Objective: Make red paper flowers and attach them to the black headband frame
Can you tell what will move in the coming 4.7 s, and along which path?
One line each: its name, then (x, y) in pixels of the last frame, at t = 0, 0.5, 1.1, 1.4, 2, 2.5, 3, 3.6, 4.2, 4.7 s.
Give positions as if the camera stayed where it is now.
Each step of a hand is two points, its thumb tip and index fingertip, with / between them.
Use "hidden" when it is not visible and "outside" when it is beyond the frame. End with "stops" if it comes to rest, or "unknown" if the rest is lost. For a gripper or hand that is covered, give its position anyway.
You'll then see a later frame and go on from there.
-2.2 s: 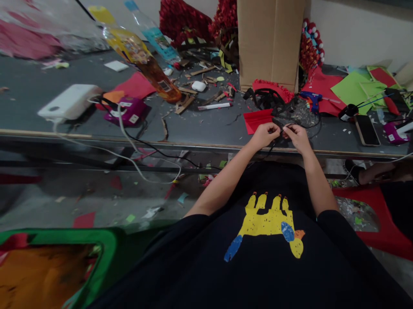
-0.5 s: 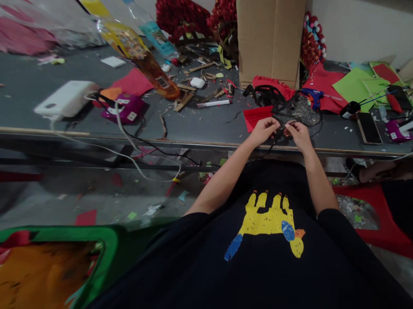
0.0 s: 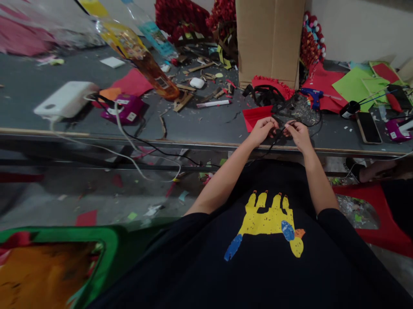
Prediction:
left hand: (274, 125)/(275, 127) (280, 125)/(277, 127) (281, 125)/(281, 126) (284, 127)/(283, 129) (283, 128)/(282, 130) (283, 132)/(284, 127) (283, 128)/(283, 125) (283, 131)/(281, 131) (284, 135)/(280, 134) (284, 134)/(284, 129)
right hand: (284, 123)/(284, 126) (282, 126)/(282, 127) (280, 128)/(280, 131) (277, 130)/(281, 136) (277, 132)/(281, 138) (278, 130)/(279, 135) (290, 119)/(285, 121) (289, 120)/(286, 125) (286, 121)/(285, 128) (289, 119)/(287, 127)

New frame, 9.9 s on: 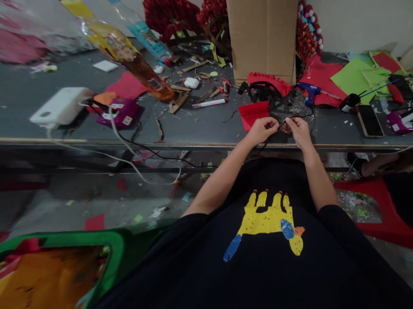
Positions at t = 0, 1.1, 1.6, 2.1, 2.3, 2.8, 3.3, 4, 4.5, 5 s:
right hand: (286, 117)/(284, 123) (290, 116)/(281, 119) (299, 110)/(284, 118) (296, 112)/(285, 120) (288, 117)/(283, 120) (286, 120)/(283, 125) (283, 122)/(282, 127) (286, 121)/(283, 123) (281, 122)/(281, 127) (278, 124)/(281, 128)

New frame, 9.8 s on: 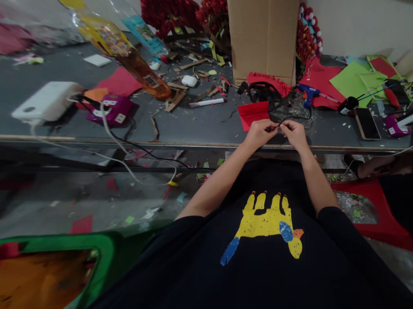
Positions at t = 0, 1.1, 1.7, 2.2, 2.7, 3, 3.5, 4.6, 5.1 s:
black power cord: (280, 124) (281, 125) (281, 125) (281, 124) (282, 120) (281, 121) (289, 120) stops
left hand: (278, 128)/(278, 129) (279, 128)/(280, 132) (280, 128)/(281, 130) (280, 125)/(280, 127) (276, 120)/(273, 128) (282, 122)/(276, 131) (282, 126)/(282, 129) (278, 125)/(281, 125) (270, 119)/(278, 123)
right hand: (278, 124)/(279, 127) (280, 125)/(280, 128) (282, 125)/(281, 128) (283, 124)/(283, 128) (286, 120)/(287, 132) (280, 123)/(278, 122) (310, 111)/(305, 113) (318, 114)/(315, 111) (318, 116)/(315, 112)

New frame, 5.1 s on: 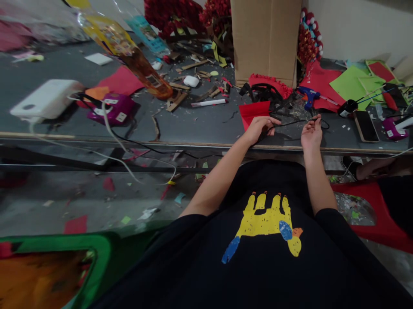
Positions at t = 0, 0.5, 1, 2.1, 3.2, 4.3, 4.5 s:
black power cord: (289, 124) (275, 135) (272, 143) (268, 155) (265, 160) stops
left hand: (271, 120)/(279, 124) (257, 149)/(262, 145) (251, 158)/(253, 154) (260, 160)/(262, 160) stops
right hand: (318, 118)/(315, 113) (321, 118)/(315, 115) (321, 117)/(317, 115) (274, 158)/(273, 154) (267, 159)/(264, 162) stops

